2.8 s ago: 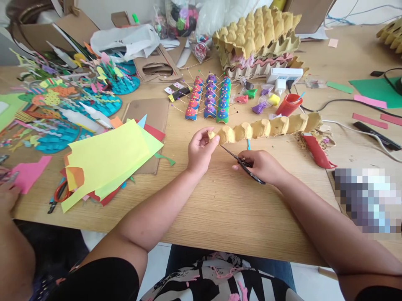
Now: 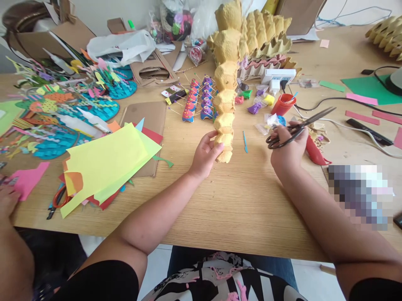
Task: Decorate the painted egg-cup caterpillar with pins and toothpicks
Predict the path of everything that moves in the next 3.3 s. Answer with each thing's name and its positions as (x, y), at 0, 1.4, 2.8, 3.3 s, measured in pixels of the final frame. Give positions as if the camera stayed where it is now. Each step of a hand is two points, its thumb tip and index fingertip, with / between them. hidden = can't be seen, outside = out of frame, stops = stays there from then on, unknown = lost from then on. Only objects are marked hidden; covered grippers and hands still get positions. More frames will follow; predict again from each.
yellow egg carton strip: (226, 86) (212, 82) (191, 86) (189, 85)
black-handled scissors: (296, 130) (244, 154) (241, 152) (241, 151)
left hand: (225, 143)/(219, 133) (216, 139)/(214, 129) (213, 136)/(212, 127) (214, 137)/(212, 129)
right hand: (277, 124)/(290, 126) (233, 157)/(237, 150) (233, 155)/(238, 150) (234, 154)/(239, 149)

